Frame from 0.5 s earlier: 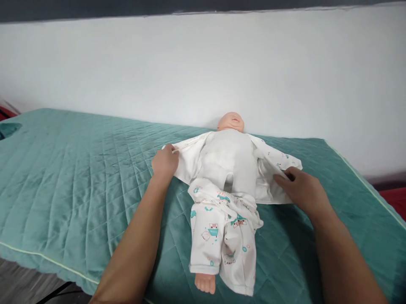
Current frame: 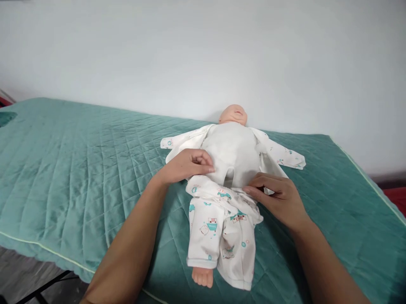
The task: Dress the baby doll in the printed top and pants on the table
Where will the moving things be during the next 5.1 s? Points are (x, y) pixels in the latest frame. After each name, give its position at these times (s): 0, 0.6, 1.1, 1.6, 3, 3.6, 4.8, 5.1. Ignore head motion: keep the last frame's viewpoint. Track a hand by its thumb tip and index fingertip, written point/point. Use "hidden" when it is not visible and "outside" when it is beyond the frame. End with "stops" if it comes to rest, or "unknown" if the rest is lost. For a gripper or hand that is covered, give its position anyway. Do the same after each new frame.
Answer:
white printed baby pants: (222, 221) (220, 234) (222, 219) (223, 212) (238, 209) (233, 205) stops
left hand: (217, 169)/(212, 169) (205, 211)/(200, 199) (218, 170)/(206, 170) (211, 153)/(202, 156) (210, 167)/(205, 164) (208, 156)/(209, 156) (212, 162)/(214, 156) (205, 159)/(207, 156)
right hand: (243, 188)/(248, 196) (229, 220)/(233, 211) (243, 197)/(246, 201) (250, 194)/(259, 204) (262, 168)/(263, 168) (253, 173)/(257, 171) (253, 168)/(253, 163) (260, 163)/(263, 158)

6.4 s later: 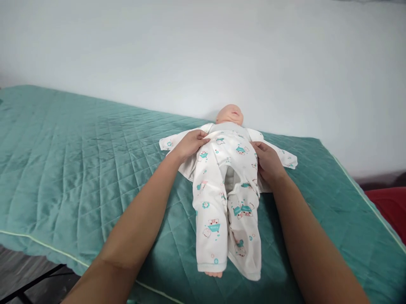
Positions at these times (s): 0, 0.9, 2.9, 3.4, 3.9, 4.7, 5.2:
white printed baby pants: (228, 193) (227, 190) (226, 186) (225, 186) (222, 183) (225, 202) (225, 208)
baby doll: (228, 143) (227, 144) (230, 143) (230, 148) (230, 150) (228, 153) (228, 153)
left hand: (210, 140)/(208, 140) (209, 151)/(210, 149) (214, 144)/(216, 145) (206, 179)/(210, 175) (209, 190)/(211, 180) (183, 229)/(189, 223) (189, 279)/(193, 279)
right hand: (247, 144)/(249, 148) (248, 164)/(251, 157) (250, 153)/(249, 150) (249, 180)/(246, 176) (239, 187)/(233, 184) (240, 260)/(243, 242) (217, 265)/(210, 264)

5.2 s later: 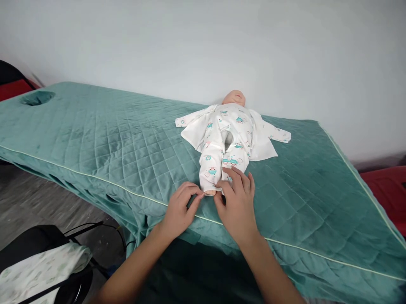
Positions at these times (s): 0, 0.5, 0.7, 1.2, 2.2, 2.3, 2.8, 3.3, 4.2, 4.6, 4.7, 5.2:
white printed baby pants: (225, 150) (223, 152) (222, 152) (225, 152) (221, 160) (220, 164) stops
white printed baby top: (258, 134) (258, 134) (258, 134) (258, 134) (258, 134) (258, 134) (258, 134) (259, 137) (232, 135) stops
left hand: (201, 195)/(204, 194) (184, 186)/(182, 185) (182, 188)/(181, 182) (219, 191)/(225, 186) (188, 195)/(192, 196) (186, 195)/(191, 195) (199, 147)/(203, 146) (188, 134)/(185, 131) (231, 109)/(227, 103) (222, 104)/(223, 99) (224, 99)/(223, 96) (231, 103)/(233, 106)
right hand: (220, 190)/(215, 189) (213, 200)/(206, 192) (236, 202)/(236, 188) (238, 197)/(234, 197) (234, 200)/(229, 189) (249, 189)/(246, 178) (248, 161)/(243, 162) (269, 152)/(273, 153) (248, 103)/(249, 111) (238, 107)/(242, 111) (239, 108)/(241, 111) (238, 104)/(238, 106)

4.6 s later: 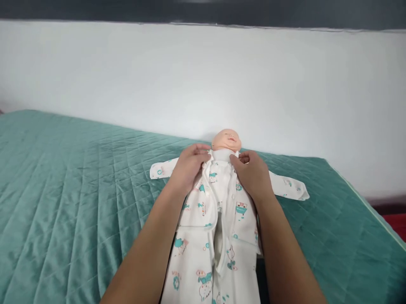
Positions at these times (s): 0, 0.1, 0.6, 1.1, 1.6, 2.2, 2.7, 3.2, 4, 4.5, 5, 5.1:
left hand: (211, 157)/(211, 148) (213, 152)/(212, 146) (223, 151)/(226, 153) (225, 151)/(221, 159) (224, 150)/(222, 155) (225, 151)/(225, 155) (225, 158)/(228, 151) (223, 167)/(221, 170) (227, 173)/(225, 174) (227, 177)/(227, 172) (217, 178)/(222, 172) (216, 179)/(221, 175)
right hand: (234, 156)/(239, 160) (234, 157)/(237, 159) (233, 153)/(233, 154) (231, 155)/(229, 153) (228, 156)/(227, 152) (224, 160)/(227, 154) (221, 164)/(227, 153) (229, 173)/(233, 177) (228, 176)/(229, 170) (224, 183)/(225, 169) (220, 184)/(227, 171) (222, 187)/(231, 178)

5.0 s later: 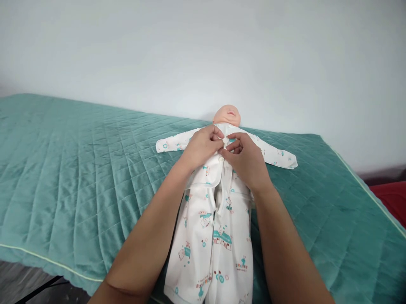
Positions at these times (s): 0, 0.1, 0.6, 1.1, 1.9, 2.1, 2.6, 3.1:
left hand: (219, 145)/(224, 139) (219, 145)/(223, 141) (223, 160)/(220, 163) (222, 161)/(219, 164) (230, 156)/(223, 159) (227, 157)/(224, 159) (218, 158)/(222, 155) (181, 144)/(187, 131)
right hand: (222, 150)/(228, 139) (224, 152)/(231, 144) (227, 158)/(239, 173) (226, 154)/(230, 171) (226, 150)/(225, 168) (225, 151)/(224, 167) (222, 159)/(225, 168) (267, 145)/(269, 140)

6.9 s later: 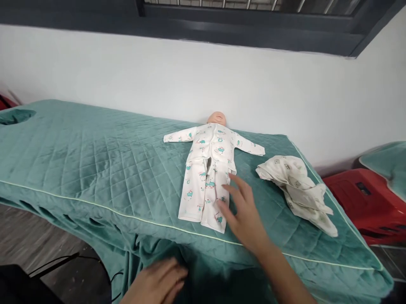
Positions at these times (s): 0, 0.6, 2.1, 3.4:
left hand: (183, 276)/(188, 265) (181, 222)/(188, 221) (210, 124)/(215, 123) (208, 123)/(212, 122)
right hand: (221, 201)/(221, 187) (220, 234)/(206, 212) (216, 132)/(217, 126) (216, 132)/(217, 127)

